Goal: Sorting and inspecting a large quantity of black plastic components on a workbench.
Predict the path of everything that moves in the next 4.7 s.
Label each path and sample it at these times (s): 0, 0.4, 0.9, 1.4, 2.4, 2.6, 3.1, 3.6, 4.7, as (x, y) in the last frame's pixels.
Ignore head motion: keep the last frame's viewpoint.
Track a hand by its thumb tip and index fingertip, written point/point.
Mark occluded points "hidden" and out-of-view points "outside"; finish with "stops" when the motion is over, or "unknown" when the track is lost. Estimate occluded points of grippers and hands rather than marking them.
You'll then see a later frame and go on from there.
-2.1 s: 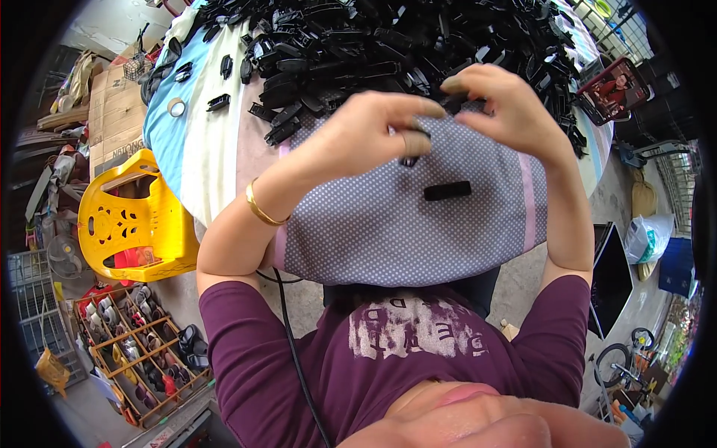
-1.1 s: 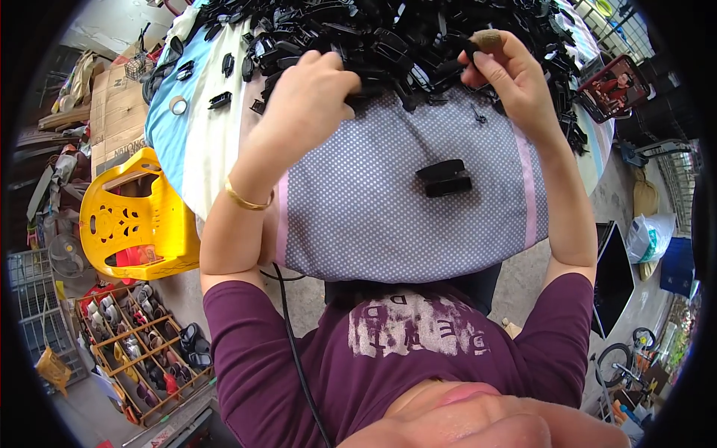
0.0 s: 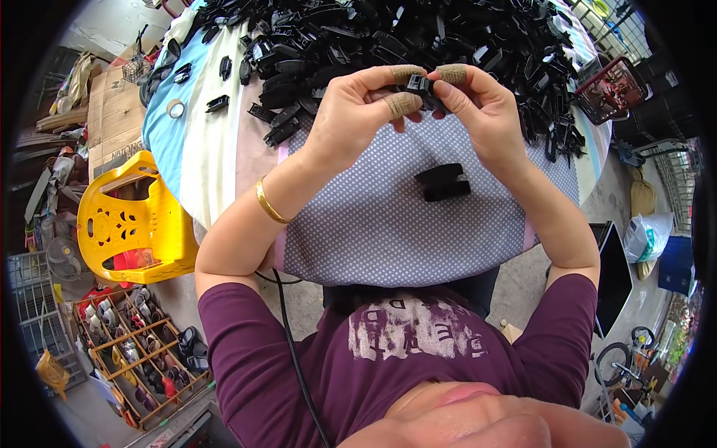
black plastic clip: (416, 86) (415, 83) (421, 100) (445, 160) stops
black plastic clip: hidden hidden hidden (425, 85) (427, 86) (423, 85) (427, 96) (409, 165) (401, 158)
left hand: (414, 103)/(420, 73) (414, 93)/(418, 68) (412, 97)/(424, 73) (410, 89)/(424, 78) (420, 97)/(432, 71) (415, 97)/(423, 69) (410, 94)/(422, 70) (401, 167)/(410, 142) (403, 80)/(394, 54)
right hand: (437, 89)/(426, 77) (423, 92)/(429, 70) (426, 127)/(421, 107) (456, 87)/(445, 75) (452, 80)/(441, 67) (442, 85)/(432, 79) (418, 120)/(419, 107) (430, 98)/(424, 72) (418, 98)/(411, 74)

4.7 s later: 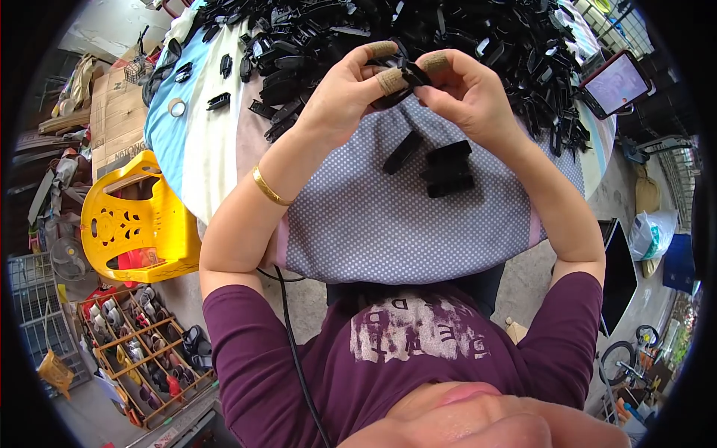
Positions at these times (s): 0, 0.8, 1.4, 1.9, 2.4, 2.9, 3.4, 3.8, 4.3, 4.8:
black plastic clip: (410, 72) (403, 70) (407, 73) (411, 79) (408, 90) (427, 222) stops
black plastic clip piece: (390, 99) (392, 125) (392, 125) (392, 125) (392, 125) (413, 141) (456, 75) (434, 84) hidden hidden
black plastic clip: hidden hidden hidden hidden hidden (382, 75) (394, 84) (408, 81) (419, 87) (419, 97)
left hand: (403, 74)/(394, 48) (381, 64)/(386, 43) (393, 75)/(402, 51) (401, 75)/(406, 49) (399, 84)/(408, 58) (367, 79)/(375, 63) (397, 93)/(391, 74) (399, 87)/(410, 64) (409, 91)/(410, 62) (403, 95)/(415, 70)
right hand: (418, 92)/(411, 68) (421, 104)/(423, 75) (424, 91)/(427, 69) (417, 100)/(421, 74) (411, 120)/(404, 104) (427, 145)/(414, 134) (461, 58)/(439, 49) (425, 95)/(419, 65) (417, 104)/(421, 77) (411, 124)/(413, 108)

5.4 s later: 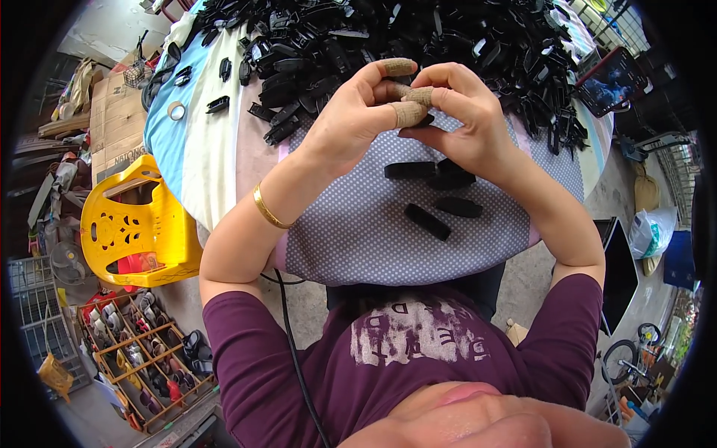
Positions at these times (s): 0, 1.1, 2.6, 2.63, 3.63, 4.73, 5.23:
black plastic clip: (417, 115) (420, 149) (422, 155) stops
black plastic clip: hidden hidden (423, 95) (422, 93) (425, 68) (416, 119) (421, 152)
left hand: (412, 105)/(410, 71) (425, 174)/(425, 146) (417, 110)/(420, 78) (417, 109)/(420, 77) (417, 76)/(417, 46) (423, 107)/(437, 70) (354, 93)/(376, 77)
right hand: (412, 127)/(415, 98) (451, 106)/(444, 91) (445, 76)/(441, 45) (444, 78)/(439, 47) (437, 86)/(429, 58) (453, 90)/(439, 71) (449, 93)/(446, 77)

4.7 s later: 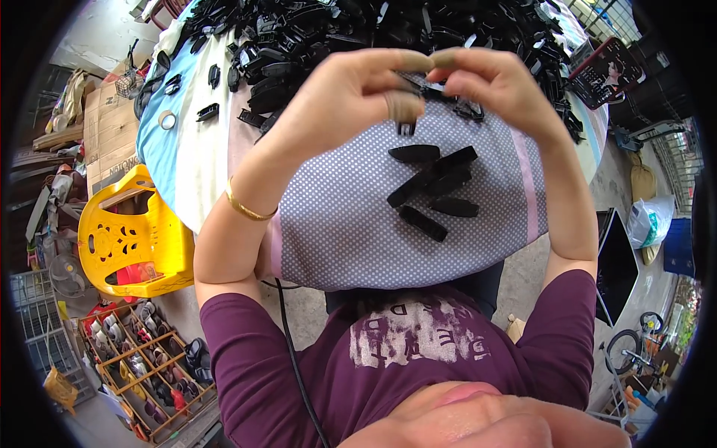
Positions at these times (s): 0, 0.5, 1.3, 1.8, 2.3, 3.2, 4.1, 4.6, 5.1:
black plastic clip: (406, 119) (414, 153) stops
black plastic clip: hidden (362, 95) (411, 62) (415, 70) (408, 74) (421, 84) (380, 172) stops
black plastic clip: hidden hidden hidden hidden hidden hidden (442, 74) (428, 52) (434, 69)
left hand: (413, 107)/(425, 68) (343, 96)/(364, 78) (403, 78)/(406, 55) (406, 71)/(409, 55) (386, 67)/(401, 50) (407, 83)/(420, 60) (440, 90)/(439, 71) (414, 54)/(416, 31) (420, 65)/(430, 43)
right hand: (443, 87)/(428, 69) (439, 91)/(435, 75) (423, 76)/(416, 50) (438, 64)/(429, 47) (418, 90)/(421, 69) (413, 107)/(416, 87) (472, 45)/(462, 23) (439, 74)/(441, 55) (422, 95)/(419, 76)

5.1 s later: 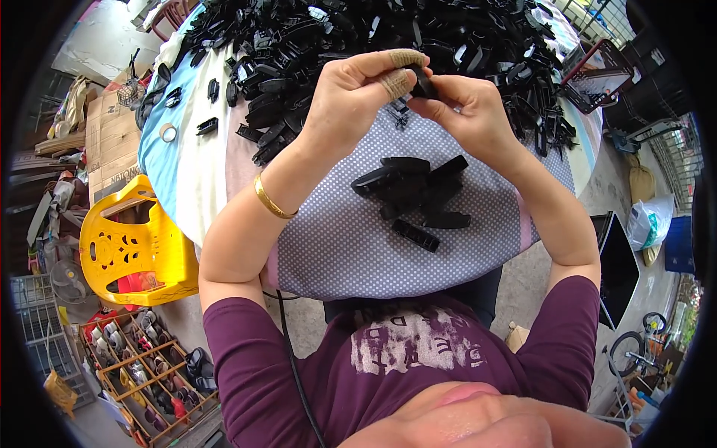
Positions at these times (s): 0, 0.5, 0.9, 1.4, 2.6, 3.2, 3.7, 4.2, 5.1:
black plastic clip: (422, 83) (400, 200) stops
black plastic clip: hidden hidden hidden (340, 98) (399, 68) (395, 83) (401, 149) stops
black plastic clip: hidden hidden hidden hidden (389, 110) (389, 110) (399, 108) (404, 69) (408, 72)
left hand: (410, 79)/(420, 56) (402, 167)/(412, 151) (333, 86)/(344, 73) (319, 94)/(337, 75) (394, 70)/(391, 46) (390, 74)/(393, 55) (397, 117)/(403, 91) (396, 75)/(402, 53) (396, 75)/(401, 51)
right hand: (414, 107)/(411, 89) (457, 129)/(454, 123) (394, 102)/(396, 83) (409, 88)/(402, 63) (404, 87)/(404, 60) (399, 95)/(396, 84) (427, 79)/(430, 60) (425, 58)/(405, 43) (414, 64)/(415, 54)

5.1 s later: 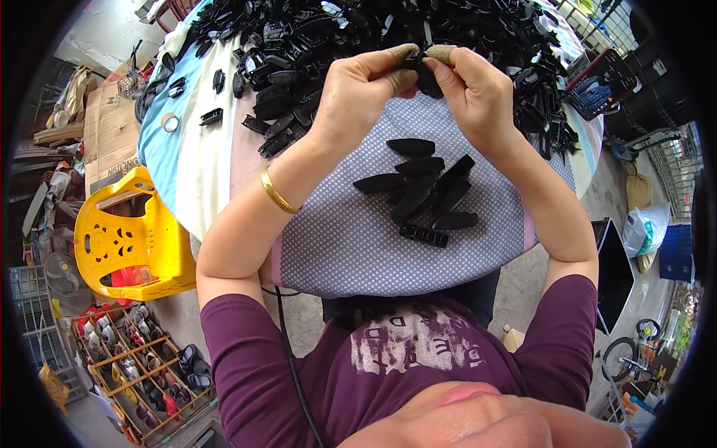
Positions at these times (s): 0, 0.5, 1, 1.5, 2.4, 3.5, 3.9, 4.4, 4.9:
black plastic clip: (422, 71) (409, 63) (415, 79) (405, 173) stops
black plastic clip piece: hidden hidden hidden (312, 124) (398, 73) hidden hidden hidden hidden
black plastic clip insert: hidden hidden hidden (432, 78) (418, 75) (402, 112) (408, 112) (420, 81) (420, 81)
black plastic clip: hidden hidden hidden hidden (277, 143) (277, 143) (286, 140) (399, 68) (406, 74)
left hand: (409, 74)/(414, 50) (386, 49)/(396, 34) (409, 65)/(422, 44) (326, 144)/(328, 113) (394, 76)/(391, 64) (195, 239)/(195, 238) (273, 152)/(270, 133) (402, 89)/(393, 59) (406, 86)/(403, 62)
right hand: (428, 63)/(429, 54) (415, 76)/(422, 57) (429, 91)/(421, 72) (424, 90)/(437, 75) (422, 75)/(410, 60) (406, 105)/(390, 92) (417, 106)/(403, 96) (423, 79)/(413, 67) (425, 78)/(416, 64)

